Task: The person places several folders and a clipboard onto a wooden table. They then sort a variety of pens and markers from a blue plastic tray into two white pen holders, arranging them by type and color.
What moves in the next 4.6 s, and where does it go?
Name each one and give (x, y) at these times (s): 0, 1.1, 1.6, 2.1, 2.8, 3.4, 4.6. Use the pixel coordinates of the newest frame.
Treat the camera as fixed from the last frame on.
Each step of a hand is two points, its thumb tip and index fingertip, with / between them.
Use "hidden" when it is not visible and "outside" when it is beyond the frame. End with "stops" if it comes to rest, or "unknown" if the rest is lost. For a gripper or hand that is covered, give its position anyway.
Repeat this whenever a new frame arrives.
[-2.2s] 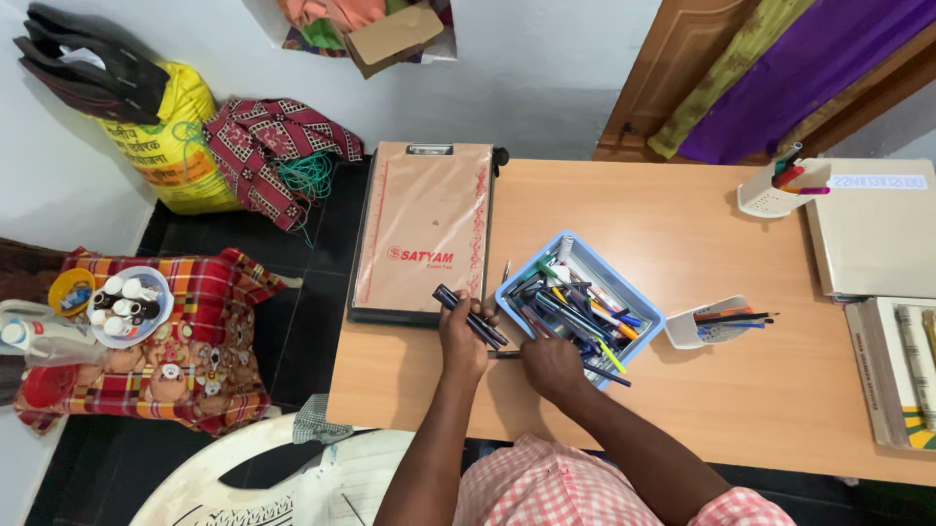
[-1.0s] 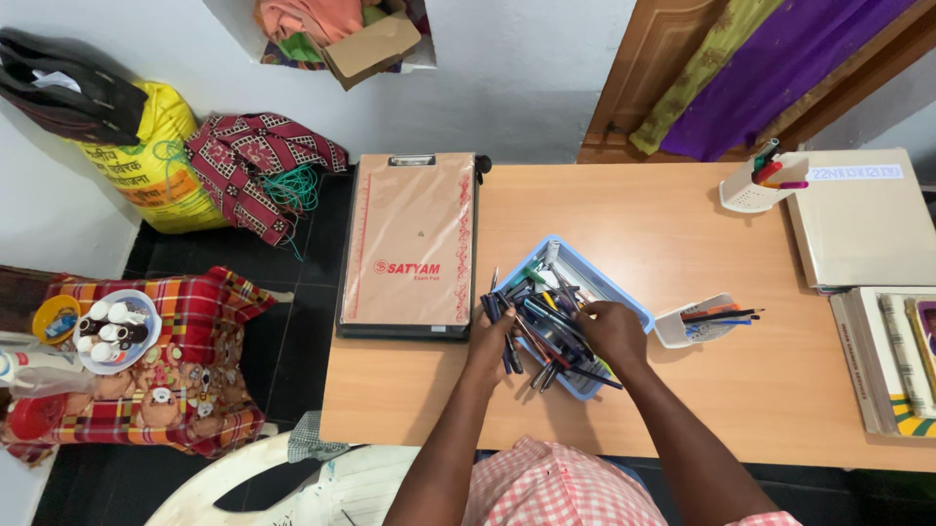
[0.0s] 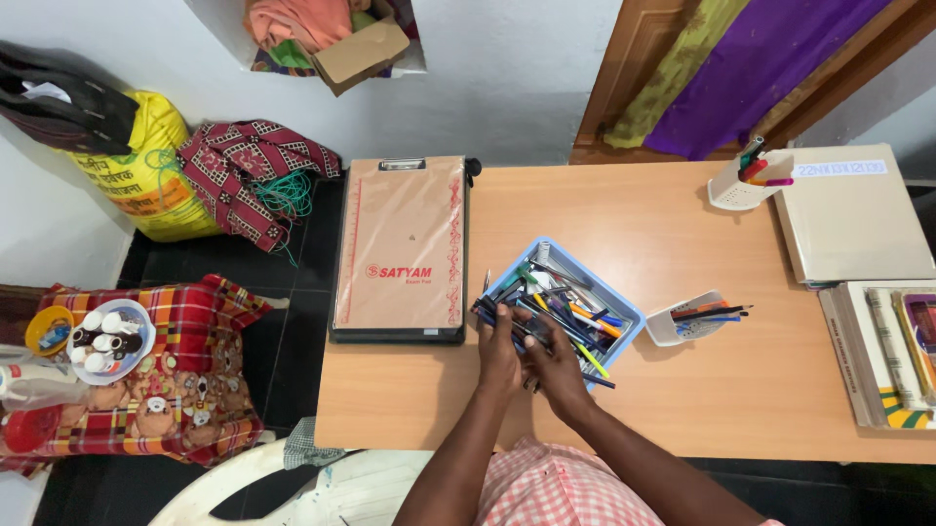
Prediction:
dark blue pen: hidden hidden (565, 316) (544, 340) hidden hidden hidden
left hand: (501, 305)/(511, 304) (516, 316)/(516, 317) (535, 319)/(536, 319) (525, 315)/(526, 317) (506, 316)/(501, 310) (518, 320)/(515, 312) (521, 303)/(523, 305)
right hand: (531, 342)/(538, 324) (593, 350)/(595, 338) (578, 346)/(570, 344) (563, 346)/(564, 345) (573, 341)/(574, 331) (563, 346)/(563, 337) (594, 325)/(592, 328)

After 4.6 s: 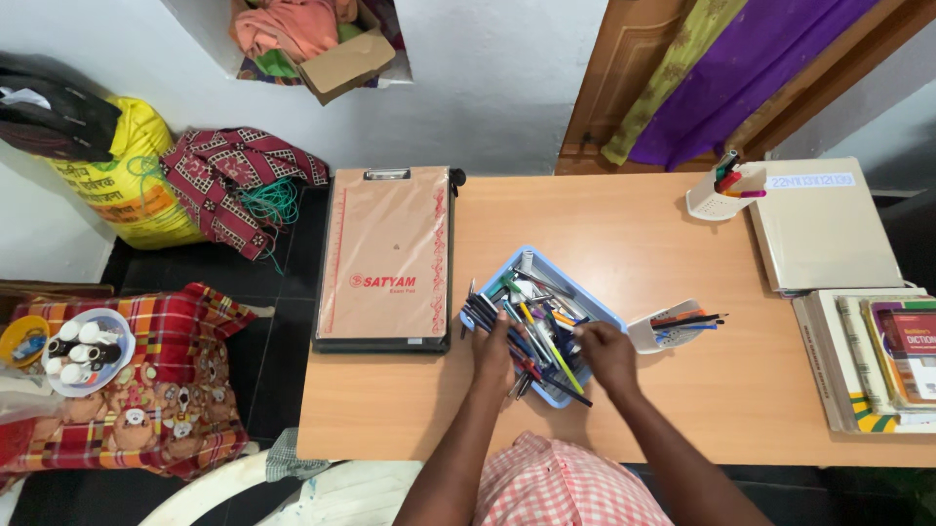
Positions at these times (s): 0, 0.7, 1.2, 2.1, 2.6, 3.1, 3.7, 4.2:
bunch of dark blue pens: (493, 324) (492, 332) (514, 333) (510, 332) (516, 330) (521, 327) (545, 322) (507, 323)
dark blue pen: hidden hidden hidden (601, 312) (575, 317) (544, 340) hidden hidden
left hand: (505, 312)/(507, 314) (499, 319)/(499, 315) (528, 328)/(532, 327) (527, 323)/(524, 320) (540, 325)/(534, 318) (540, 320)/(536, 316) (568, 321)/(563, 316) (521, 313)/(516, 313)
right hand: (577, 333)/(575, 336) (572, 354)/(574, 353) (544, 361)/(543, 363) (620, 306)/(619, 298) (605, 318)/(599, 320) (561, 349)/(558, 346) (634, 321)/(586, 313) (585, 357)/(581, 354)

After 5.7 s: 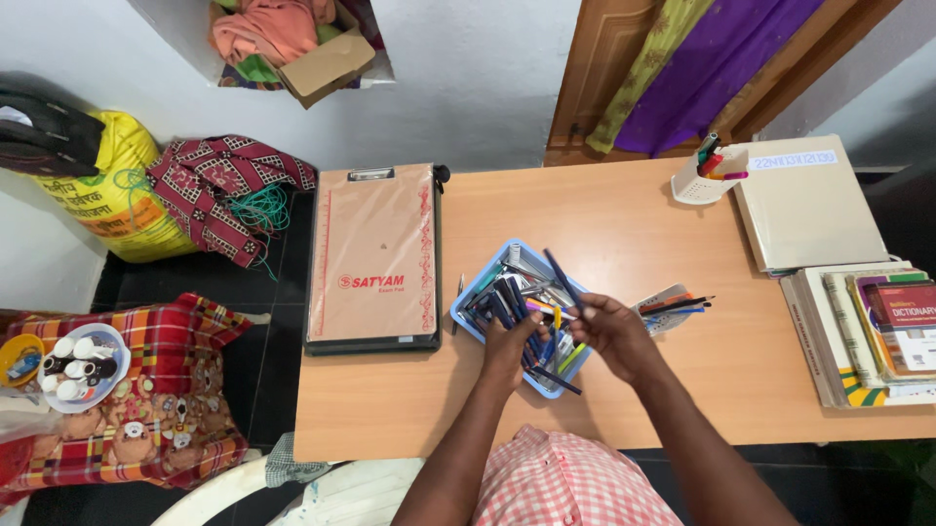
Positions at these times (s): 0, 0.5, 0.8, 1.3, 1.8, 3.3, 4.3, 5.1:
bunch of dark blue pens: (516, 313) (511, 319) (494, 317) (504, 317) (511, 314) (526, 318) (583, 358) (550, 365)
dark blue pen: (556, 378) (556, 378) (552, 376) (591, 343) (533, 326) hidden hidden hidden
dark blue pen: (563, 281) (530, 329) hidden hidden hidden hidden hidden hidden
left hand: (539, 313)/(533, 305) (525, 308)/(519, 304) (505, 307)/(499, 305) (524, 308)/(516, 306) (527, 306)/(526, 305) (555, 322)/(538, 310) (561, 327)/(588, 350) (571, 381)/(563, 356)
right hand: (589, 313)/(581, 301) (548, 342)/(548, 337) (572, 398)/(579, 380) (612, 359)/(616, 361) (550, 339)/(553, 343) (561, 332)/(564, 339) (585, 314)/(588, 305) (532, 333)/(534, 327)

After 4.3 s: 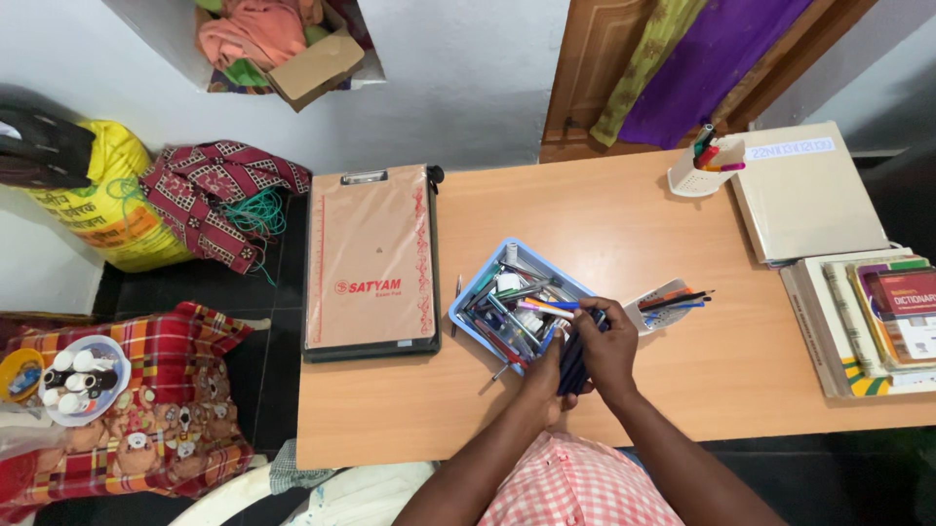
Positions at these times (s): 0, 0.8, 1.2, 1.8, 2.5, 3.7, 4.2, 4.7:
bunch of dark blue pens: (578, 355) (545, 364) (435, 336) (432, 334) (432, 337) (437, 341) (444, 338) (454, 338)
left hand: (554, 326)/(583, 347) (566, 379)/(558, 355) (465, 335)/(460, 333) (458, 329)/(454, 330) (458, 330)/(452, 333) (464, 334)/(458, 336) (473, 333)/(465, 336) (481, 334)/(473, 336)
right hand: (578, 311)/(580, 303) (525, 333)/(527, 327) (507, 314)/(515, 303) (557, 317)/(559, 306) (520, 340)/(506, 322) (532, 315)/(529, 305) (555, 361)/(545, 349) (570, 326)/(581, 302)

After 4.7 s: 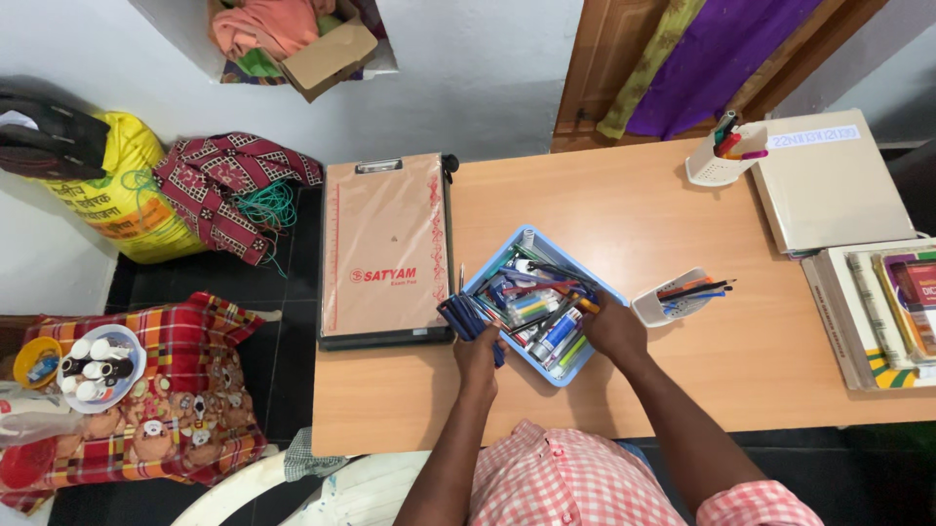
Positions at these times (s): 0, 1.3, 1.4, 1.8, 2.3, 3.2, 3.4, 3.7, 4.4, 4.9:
bunch of dark blue pens: (471, 324) (559, 334) (565, 336) (585, 341) (619, 329) (567, 317) (553, 318) (563, 317) (595, 316) (608, 303)
bunch of pencils and thin pens: (693, 289) (693, 289) (693, 289) (693, 289) (693, 289) (693, 289) (693, 289) (693, 289) (672, 295) (655, 294)
white perforated pen holder: (667, 300) (667, 300) (667, 300) (667, 300) (667, 300) (667, 300) (667, 300) (667, 300) (667, 300) (649, 286)
left hand: (498, 321)/(490, 323) (560, 349)/(559, 329) (564, 348)/(562, 337) (583, 358)/(579, 349) (635, 344)/(623, 325) (585, 305)/(575, 304) (574, 304)/(568, 312) (583, 314)/(571, 316) (617, 314)/(602, 306) (632, 314)/(616, 292)
right hand: (588, 314)/(598, 290) (536, 334)/(556, 307) (546, 331)/(560, 315) (568, 333)/(580, 316) (680, 316)/(677, 309) (631, 277)/(630, 270) (618, 290)/(617, 275) (735, 274)/(758, 259) (677, 290)/(675, 282) (669, 295)/(655, 272)

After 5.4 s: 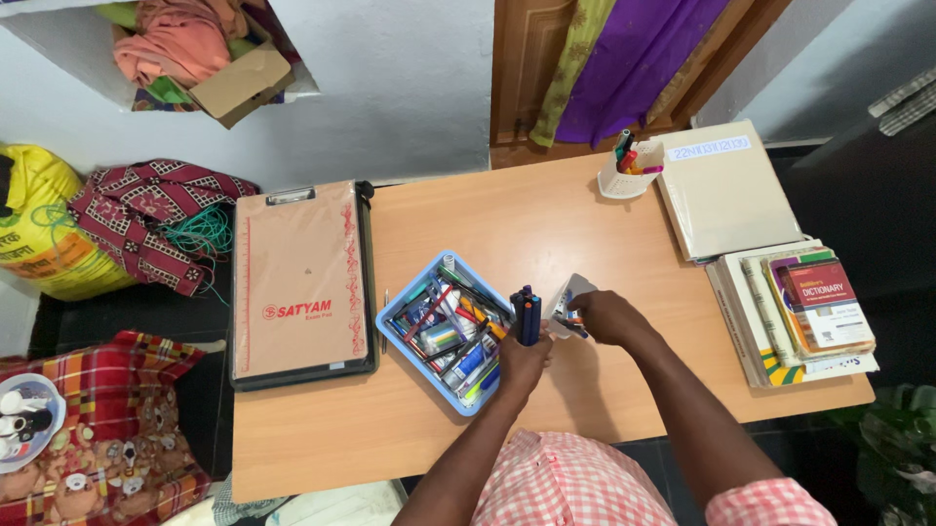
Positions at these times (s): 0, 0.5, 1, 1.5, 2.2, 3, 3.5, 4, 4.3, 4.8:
bunch of dark blue pens: (526, 317) (532, 316) (532, 313) (534, 314) (505, 315) (540, 322) (585, 334) (609, 282) (588, 278) (564, 300)
bunch of pencils and thin pens: (572, 320) (572, 325) (572, 318) (561, 319) (631, 306) (623, 319) stops
white perforated pen holder: (569, 304) (573, 304) (577, 304) (582, 301) (568, 301) (568, 301) (568, 301) (571, 305) (570, 309) (586, 289)
left hand: (553, 337)/(545, 325) (559, 337)/(551, 322) (560, 336)/(551, 324) (557, 337)/(550, 329) (530, 329)/(524, 329) (552, 338)/(543, 328) (595, 363)/(582, 335) (580, 340)/(542, 287) (587, 326)/(554, 275) (579, 316)/(569, 270)
right hand: (588, 317)/(574, 309) (585, 329)/(570, 311) (566, 334)/(563, 309) (551, 319)/(551, 303) (652, 296)/(648, 292) (610, 321)/(654, 304) (571, 320)/(578, 314) (614, 251)/(621, 248) (577, 267)/(581, 261) (546, 298)/(553, 289)

